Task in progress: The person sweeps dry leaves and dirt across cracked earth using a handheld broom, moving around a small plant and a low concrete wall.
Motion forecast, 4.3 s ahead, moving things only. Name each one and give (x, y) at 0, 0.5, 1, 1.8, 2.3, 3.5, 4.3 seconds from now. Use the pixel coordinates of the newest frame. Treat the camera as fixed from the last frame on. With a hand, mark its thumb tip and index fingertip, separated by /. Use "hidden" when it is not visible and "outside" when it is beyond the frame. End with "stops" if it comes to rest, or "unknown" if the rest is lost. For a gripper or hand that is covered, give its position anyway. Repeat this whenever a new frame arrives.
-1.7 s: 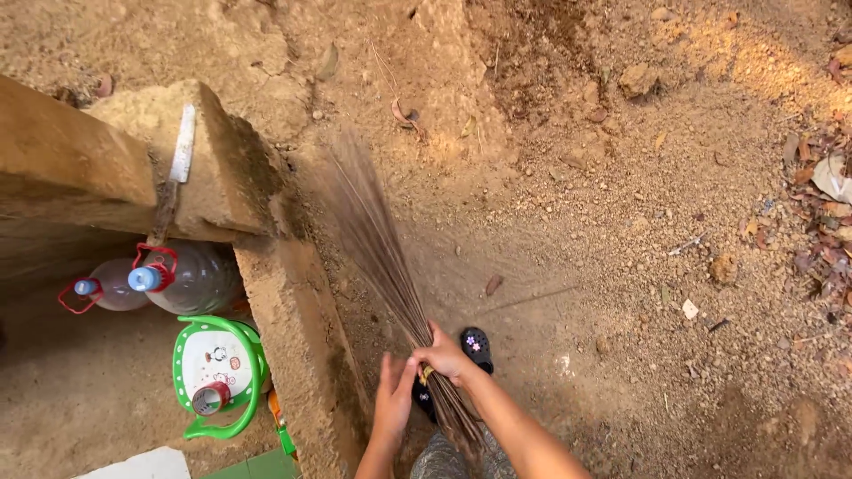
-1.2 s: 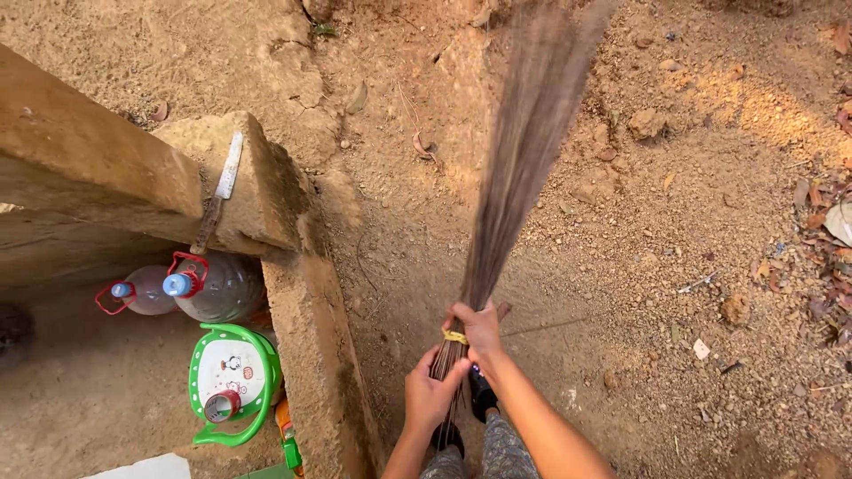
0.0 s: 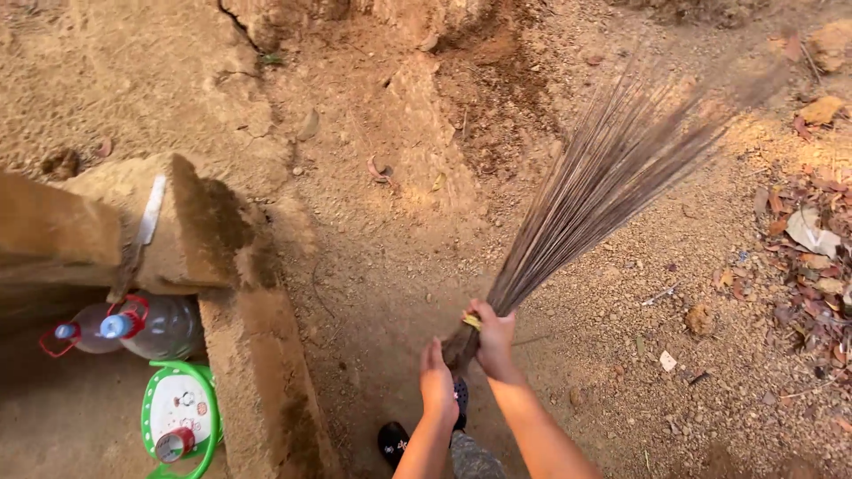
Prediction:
stick broom with yellow band: (556, 229) (543, 271) (540, 259) (422, 231) (458, 176) (530, 145) (592, 191)
left hand: (434, 342)/(445, 340) (426, 344)/(429, 343) (434, 285)/(436, 284) (345, 309)/(346, 303) (304, 228)/(298, 220) (493, 162)/(485, 151) (545, 150)/(538, 138)
right hand: (477, 301)/(481, 301) (518, 290)/(519, 295) (529, 310)/(543, 298) (408, 270)/(410, 275) (443, 228)/(454, 226) (548, 203)/(544, 188) (586, 220)/(584, 226)

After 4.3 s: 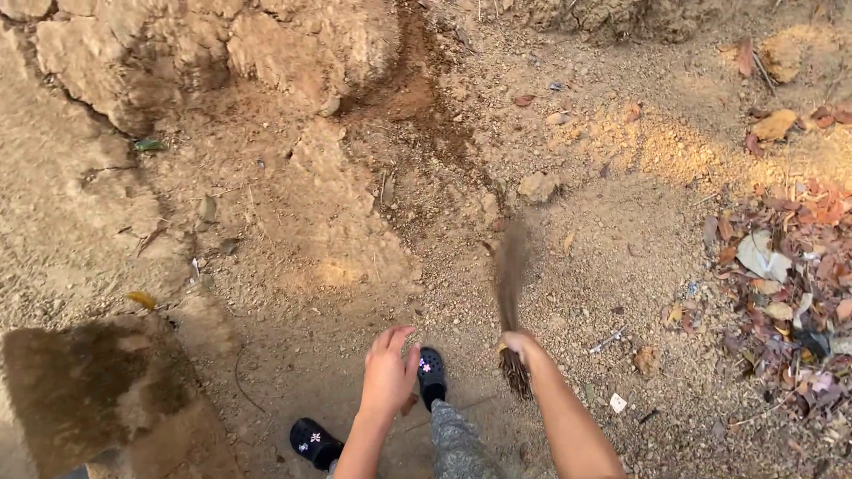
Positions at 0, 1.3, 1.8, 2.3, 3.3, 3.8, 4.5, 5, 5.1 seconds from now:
stick broom with yellow band: (509, 303) (404, 277) (408, 290) (406, 270) (313, 239) (126, 271) (159, 293) (88, 337) (129, 315)
left hand: (416, 349)/(410, 328) (369, 366)/(361, 346) (347, 374)/(338, 357) (338, 376)/(329, 359) (181, 412)/(169, 400) outside outside outside outside
right hand: (500, 344)/(502, 341) (458, 357)/(451, 332) (451, 358)/(450, 325) (451, 347)/(451, 315) (321, 279)/(329, 277) (153, 347)/(165, 305) (179, 364)/(198, 337) (111, 404)/(136, 367) (154, 389)/(175, 357)

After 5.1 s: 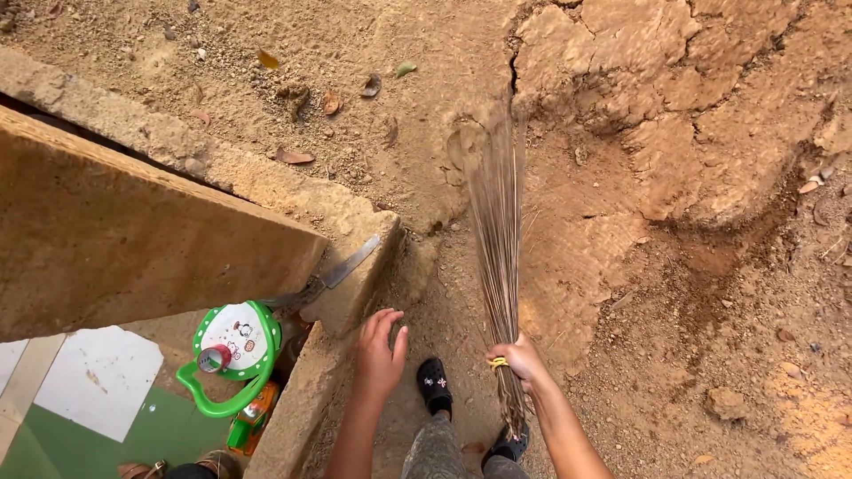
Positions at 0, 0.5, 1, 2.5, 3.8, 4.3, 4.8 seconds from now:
stick broom with yellow band: (499, 279) (494, 284) (470, 257) (539, 158) outside outside outside
left hand: (402, 330)/(398, 314) (406, 329)/(402, 313) (413, 320)/(410, 304) (480, 242)/(472, 231) outside outside outside
right hand: (488, 353)/(496, 332) (480, 351)/(491, 328) (474, 336)/(479, 312) (554, 267)/(565, 227) outside outside outside

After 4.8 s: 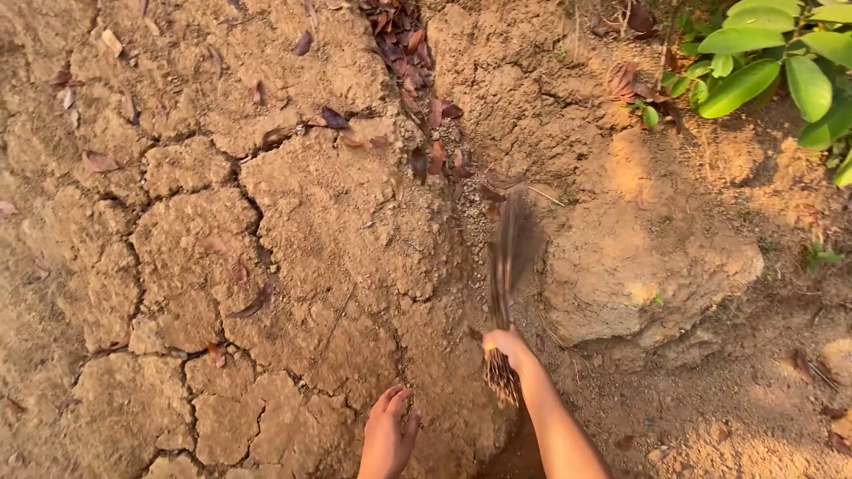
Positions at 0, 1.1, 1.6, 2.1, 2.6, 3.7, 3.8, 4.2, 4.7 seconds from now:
stick broom with yellow band: (502, 295) (446, 222) (282, 263) (319, 144) (242, 198) (216, 414) (281, 372) (409, 391) (309, 374)
left hand: (417, 416)/(408, 392) (367, 422)/(353, 402) (257, 408)/(245, 390) (202, 385)/(191, 363) (175, 381)/(166, 366) outside outside outside outside
right hand: (481, 346)/(489, 334) (460, 319)/(468, 277) (324, 334)/(325, 294) (328, 222)/(338, 199) (290, 299)/(301, 246) outside/(293, 437) (331, 477)/(333, 415) (421, 477)/(440, 424) outside/(374, 413)

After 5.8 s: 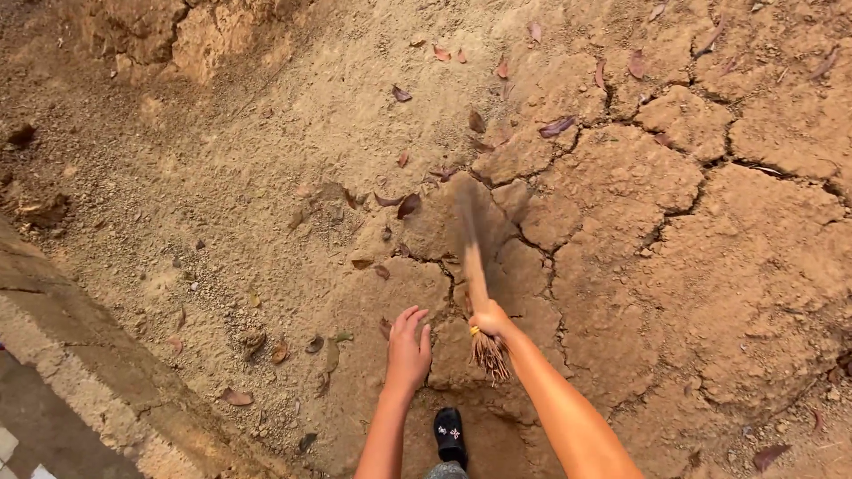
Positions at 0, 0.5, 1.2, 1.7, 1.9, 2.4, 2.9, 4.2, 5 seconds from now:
stick broom with yellow band: (475, 277) (600, 202) (839, 163) (657, 144) outside (819, 154) outside (670, 6) (466, 196)
left hand: (425, 327)/(422, 312) (434, 307)/(433, 293) (557, 273)/(557, 258) (602, 266)/(602, 251) (633, 256)/(634, 243) (668, 265)/(673, 251) (648, 211)/(648, 198) (476, 92)/(478, 81) (454, 235)/(452, 224)
right hand: (473, 317)/(483, 305) (560, 268)/(599, 239) (760, 235)/(805, 214) (685, 260)/(692, 208) (830, 268)/outside (816, 251)/(839, 204) outside (630, 73)/(671, 41) (498, 253)/(496, 227)

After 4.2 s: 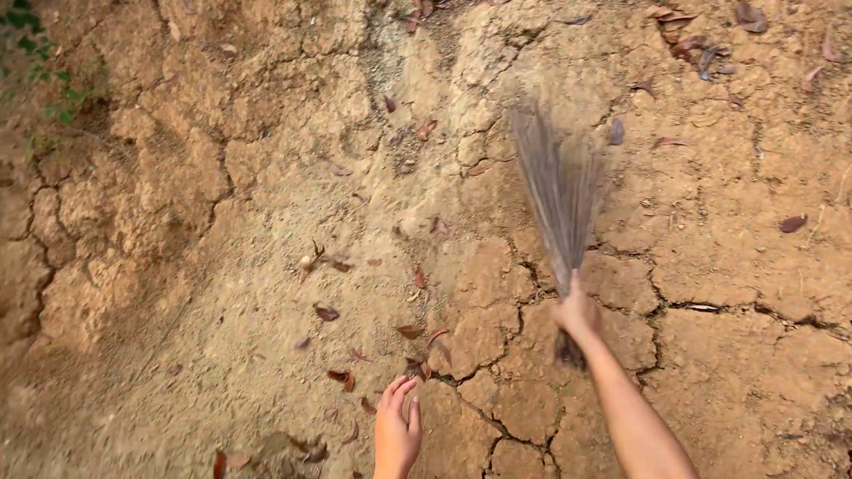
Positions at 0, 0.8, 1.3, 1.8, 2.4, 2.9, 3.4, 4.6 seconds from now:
stick broom with yellow band: (566, 239) outside outside outside outside outside outside outside
left hand: (415, 399)/(412, 382) outside outside outside outside outside outside outside
right hand: (557, 309)/(581, 269) outside outside outside outside outside outside outside

